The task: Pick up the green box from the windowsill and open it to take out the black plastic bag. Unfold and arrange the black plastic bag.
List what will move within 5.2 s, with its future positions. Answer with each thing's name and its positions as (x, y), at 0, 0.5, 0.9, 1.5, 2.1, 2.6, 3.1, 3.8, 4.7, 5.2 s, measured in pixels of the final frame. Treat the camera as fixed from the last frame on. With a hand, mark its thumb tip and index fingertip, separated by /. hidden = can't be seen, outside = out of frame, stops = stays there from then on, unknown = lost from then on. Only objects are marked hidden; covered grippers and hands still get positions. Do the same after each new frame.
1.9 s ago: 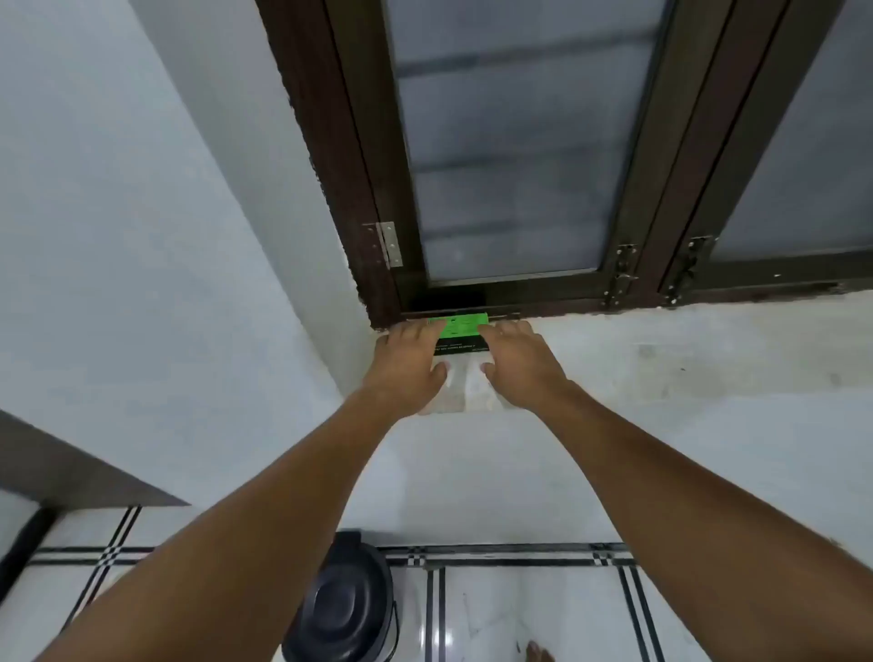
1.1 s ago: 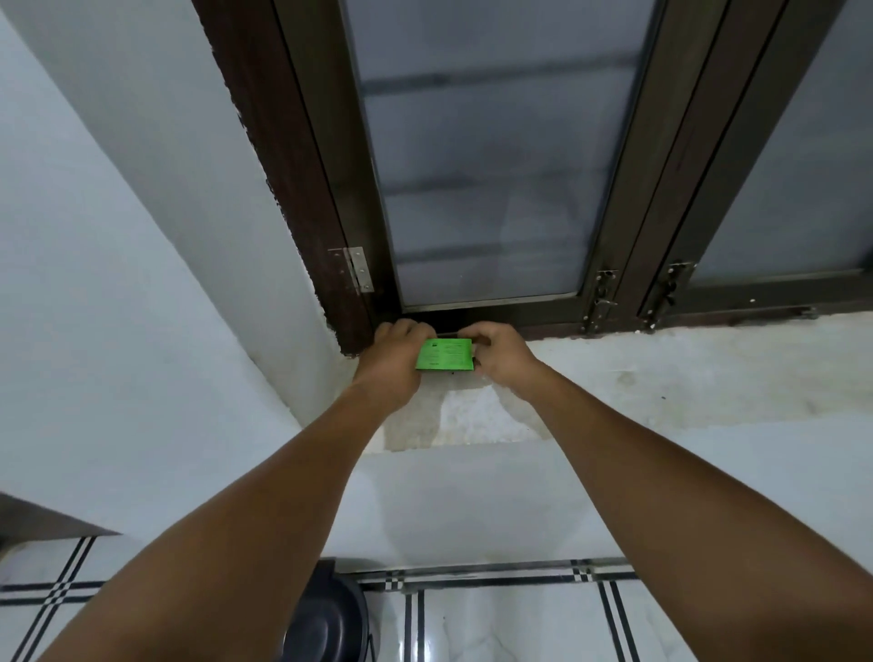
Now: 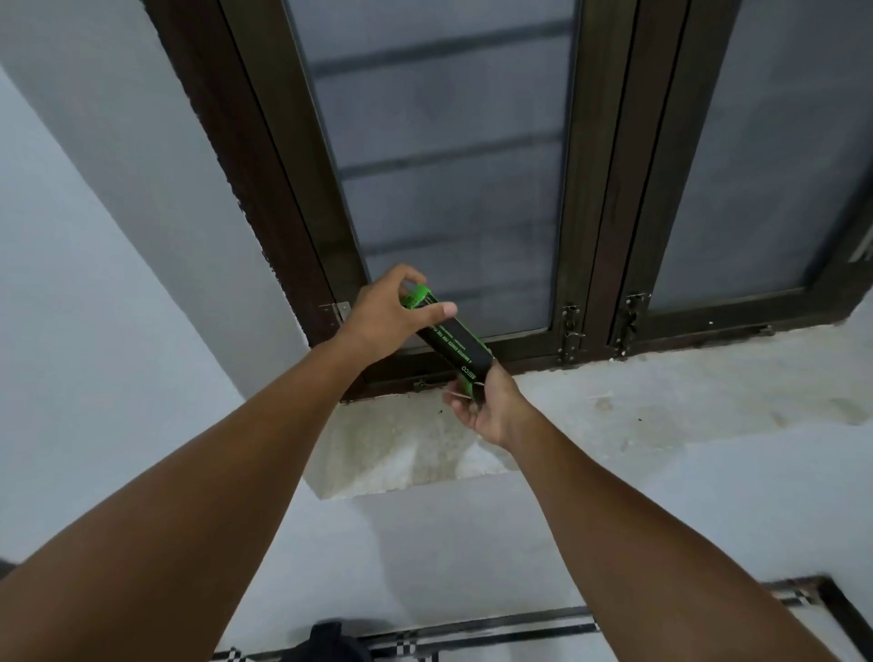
green and black box: (450, 338) (412, 342) (414, 386) (403, 420) stops
roll of black plastic bags: hidden (472, 358) (513, 348) (430, 350) (409, 360) (398, 358) (388, 374) (397, 350) (391, 372) (388, 365)
left hand: (452, 305)/(427, 281) (390, 302)/(375, 311) (395, 374)/(387, 364) (420, 357)/(432, 364) (411, 338)/(427, 354) (410, 349)/(415, 355) (412, 346)/(416, 341) (419, 349)/(416, 327) (419, 354)/(416, 341) (394, 334)/(404, 337)
right hand: (478, 357)/(457, 376) (487, 350)/(478, 364) (558, 342)/(546, 361) (434, 365)/(433, 365) (436, 347)/(429, 351) (442, 356)/(436, 343) (413, 344)/(421, 353) (426, 345)/(432, 346) (427, 350)/(434, 351) (460, 341)/(451, 327)

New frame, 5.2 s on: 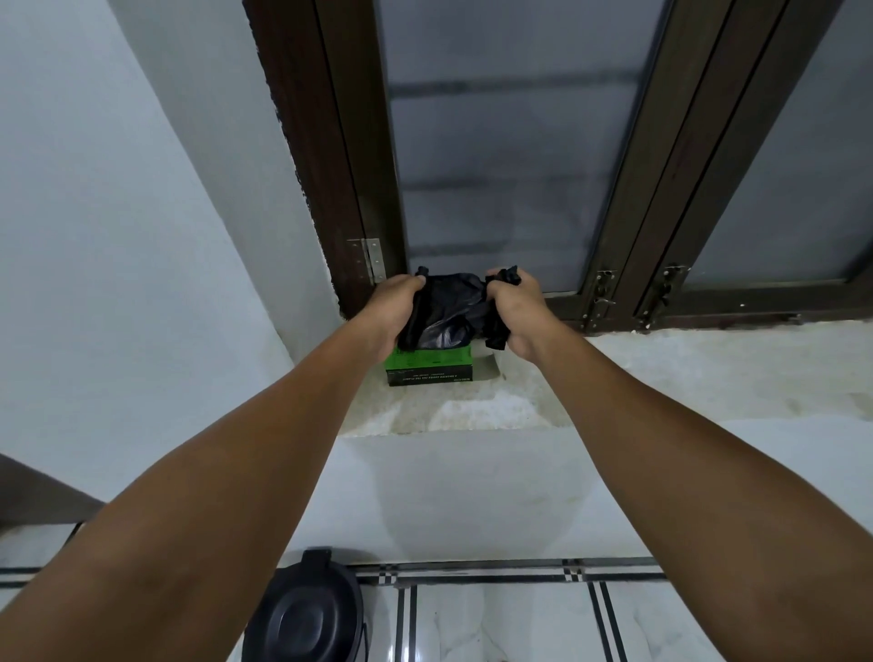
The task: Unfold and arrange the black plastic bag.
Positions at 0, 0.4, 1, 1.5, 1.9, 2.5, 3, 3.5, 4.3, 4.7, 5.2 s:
roll of black plastic bags: (413, 310) (410, 302) (423, 305) (419, 310) (402, 311) (424, 306) (419, 303) (426, 300) (437, 317) (424, 312) (423, 309)
black plastic bag: (467, 310) (467, 307) (475, 335) (471, 314) (472, 315) (478, 333) (478, 310) (478, 325) (481, 323) (479, 317) (477, 313)
left hand: (423, 277)/(432, 283) (426, 296)/(426, 281) (442, 293)/(441, 289) (434, 299)/(439, 295) (406, 290)/(415, 291) (447, 290)/(447, 289) (421, 295)/(435, 294) (444, 303)/(445, 299) (456, 311)/(443, 307) (449, 273)/(459, 292) (451, 283)/(452, 284)
right hand: (491, 292)/(484, 277) (494, 285)/(483, 278) (462, 313)/(466, 314) (489, 292)/(482, 284) (508, 298)/(492, 282) (457, 305)/(466, 306) (494, 300)/(491, 282) (464, 303)/(476, 302) (457, 289)/(462, 295) (465, 282)/(469, 293) (459, 281)/(465, 287)

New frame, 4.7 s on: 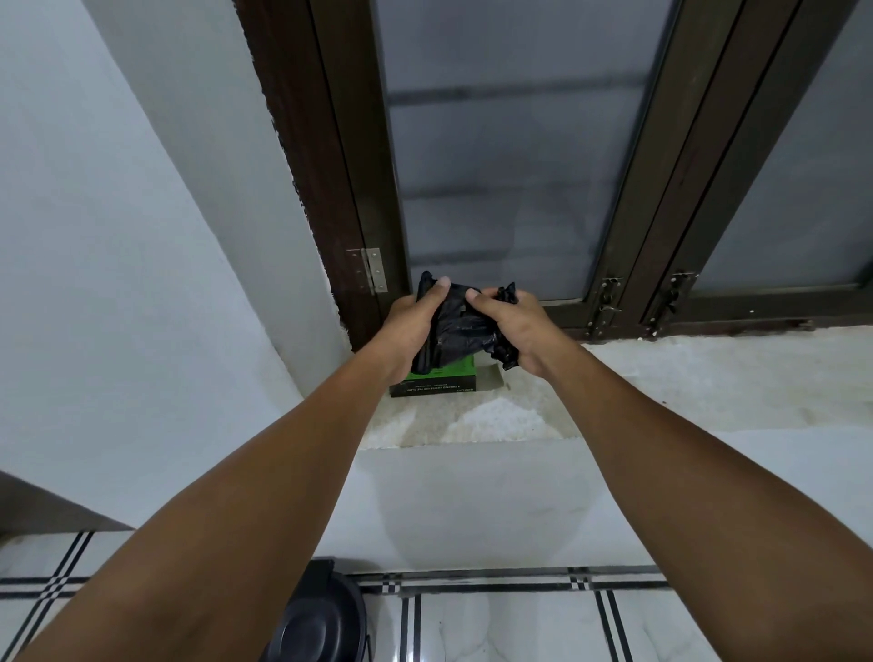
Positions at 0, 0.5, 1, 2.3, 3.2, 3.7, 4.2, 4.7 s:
roll of black plastic bags: (426, 324) (424, 320) (439, 311) (437, 305) (433, 307) (435, 297) (421, 299) (428, 319)
black plastic bag: (482, 328) (481, 320) (484, 312) (478, 286) (502, 314) (490, 304) (507, 300) (525, 353)
left hand: (451, 283)/(461, 302) (453, 293)/(454, 294) (461, 290)/(455, 293) (440, 270)/(435, 283) (473, 315)/(470, 298) (462, 287)/(466, 285) (437, 284)/(442, 285) (450, 301)/(444, 308)
right hand: (467, 292)/(472, 303) (461, 292)/(467, 297) (469, 287)/(472, 291) (480, 257)/(484, 273) (465, 306)/(471, 303) (466, 288)/(462, 293) (495, 285)/(487, 292) (503, 339)/(510, 329)

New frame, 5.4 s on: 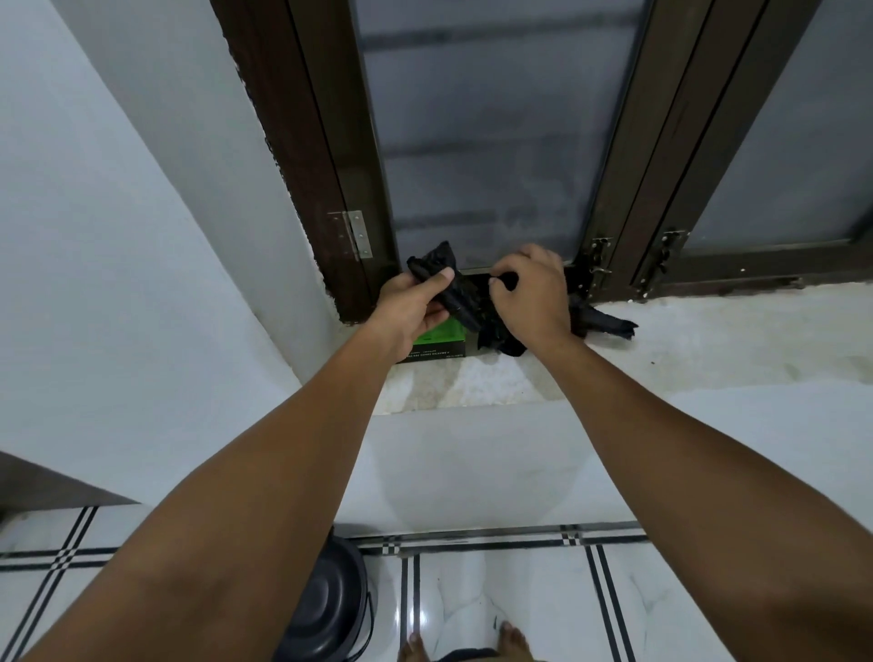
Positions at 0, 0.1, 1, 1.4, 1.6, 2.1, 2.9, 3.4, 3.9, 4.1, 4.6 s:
green and black box: (435, 340) (435, 340) (431, 333) (435, 310) (434, 303) (427, 296) (425, 293) (416, 298) (414, 325) stops
roll of black plastic bags: (446, 288) (449, 287) (492, 299) (481, 301) (475, 287) (469, 285) hidden hidden hidden hidden hidden
left hand: (451, 275)/(447, 277) (450, 275)/(443, 276) (414, 352)/(416, 321) (429, 336)/(421, 298) (436, 332)/(424, 297) (430, 326)/(417, 291) (424, 322)/(416, 287) (405, 322)/(394, 278) (398, 338)/(392, 305) (403, 334)/(389, 304) (398, 330)/(385, 310)
right hand: (496, 279)/(495, 274) (485, 267)/(487, 270) (511, 289)/(513, 294) (490, 286)/(490, 286) (482, 284)/(479, 286) (474, 257)/(484, 254) (464, 268)/(470, 273) (450, 265)/(460, 311) (451, 296)/(445, 321) stops

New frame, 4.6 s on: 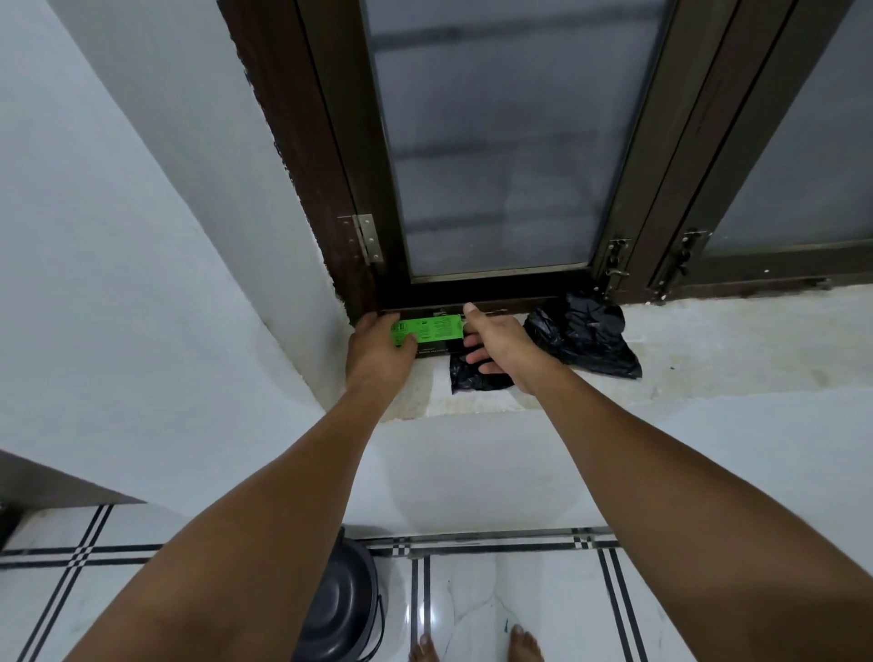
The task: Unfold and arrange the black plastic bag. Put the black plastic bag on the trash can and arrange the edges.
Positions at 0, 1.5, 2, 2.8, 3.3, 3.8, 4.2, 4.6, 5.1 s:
green and black box: (426, 333) (412, 346) stops
black plastic bag: (565, 340) (654, 328) (469, 576) hidden hidden hidden hidden hidden hidden
left hand: (409, 335)/(396, 314) (527, 323)/(534, 319) (445, 353)/(460, 344) outside outside outside outside outside outside
right hand: (467, 303)/(462, 330) (553, 309)/(556, 274) (458, 370)/(476, 358) (321, 602)/(331, 655) outside outside outside outside outside

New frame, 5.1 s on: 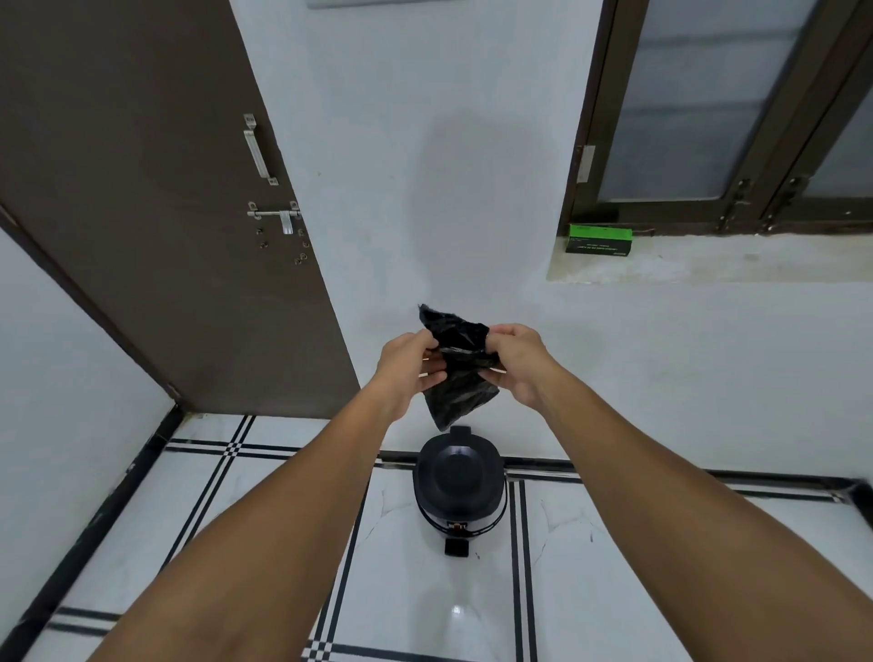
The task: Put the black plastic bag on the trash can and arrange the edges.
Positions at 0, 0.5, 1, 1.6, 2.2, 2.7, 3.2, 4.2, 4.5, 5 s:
black plastic bag: (457, 367) (442, 373) (456, 379) (463, 344) (460, 356) (461, 372) (448, 381) (429, 372) (437, 405) (437, 454)
left hand: (433, 345)/(440, 347) (418, 362)/(439, 350) (421, 365)/(436, 372) (397, 367)/(412, 359) (382, 347)/(385, 362) (464, 355)/(450, 334) (398, 355)/(418, 347) (354, 370)/(362, 375) (399, 408)/(407, 408) (416, 469)/(420, 475)
right hand: (486, 350)/(483, 334) (467, 343)/(458, 344) (457, 332)/(467, 347) (517, 326)/(513, 323) (536, 343)/(529, 325) (484, 326)/(484, 331) (510, 349)/(498, 330) (499, 373)/(492, 380) (478, 387)/(472, 401) (472, 436)/(459, 442)

